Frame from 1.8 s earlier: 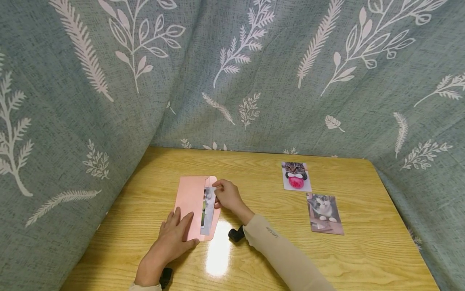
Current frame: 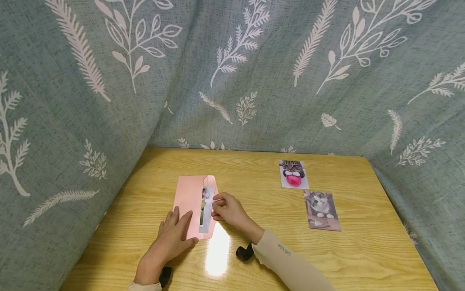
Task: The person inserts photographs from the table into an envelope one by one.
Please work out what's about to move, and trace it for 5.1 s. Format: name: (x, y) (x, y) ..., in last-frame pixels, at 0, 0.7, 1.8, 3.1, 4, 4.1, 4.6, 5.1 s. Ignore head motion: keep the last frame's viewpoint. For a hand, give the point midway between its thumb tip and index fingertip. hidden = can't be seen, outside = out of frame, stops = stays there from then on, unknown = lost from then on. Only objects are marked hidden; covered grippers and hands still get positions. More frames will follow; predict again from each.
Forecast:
right hand: (207, 202) (204, 200) (199, 201) (255, 184) (316, 191) (318, 192) (320, 196) (324, 197)

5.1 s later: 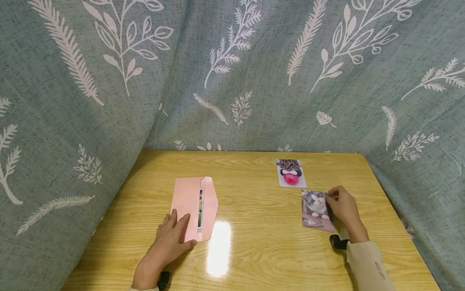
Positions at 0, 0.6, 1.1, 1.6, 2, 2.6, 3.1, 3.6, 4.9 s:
photo of a grey and white cat: (318, 210) (305, 209) (288, 206) (268, 202) (253, 200) (232, 201) (221, 201) (216, 206) (207, 211)
right hand: (321, 195) (310, 190) (293, 189) (274, 185) (259, 183) (239, 183) (229, 184) (221, 187) (204, 192)

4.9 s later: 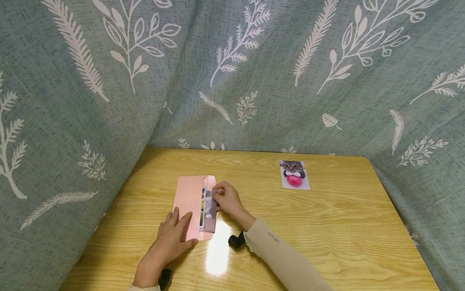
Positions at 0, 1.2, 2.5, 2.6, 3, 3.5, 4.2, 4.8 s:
right hand: (207, 191) (210, 198) (203, 206) (202, 206) (199, 208) (200, 208) (246, 183) (289, 166)

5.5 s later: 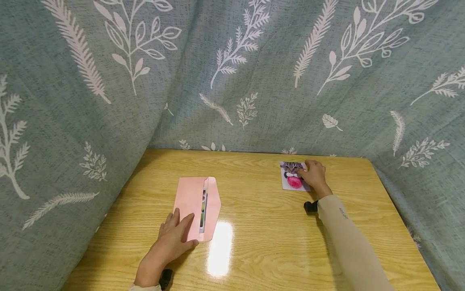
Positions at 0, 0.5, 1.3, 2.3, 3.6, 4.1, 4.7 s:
photo of a tabby cat with a pink flower: (294, 176) (295, 176) (297, 176) (288, 180) (234, 191) (222, 197) (215, 205)
right hand: (296, 165) (296, 166) (297, 165) (292, 168) (239, 177) (227, 182) (218, 187)

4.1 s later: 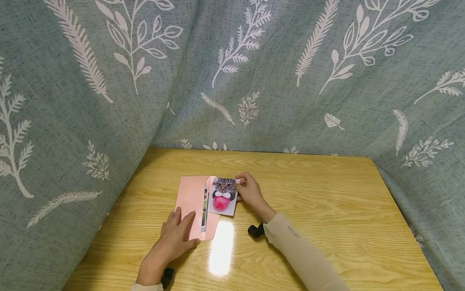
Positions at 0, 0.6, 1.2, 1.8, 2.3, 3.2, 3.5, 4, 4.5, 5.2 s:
photo of a tabby cat with a pink flower: (224, 196) (216, 204) (213, 207) (212, 208) (211, 209) (212, 210) (211, 209) stops
right hand: (229, 181) (219, 186) (212, 188) (208, 190) (210, 191) (213, 199) (212, 199) (209, 200) (206, 199) (204, 199)

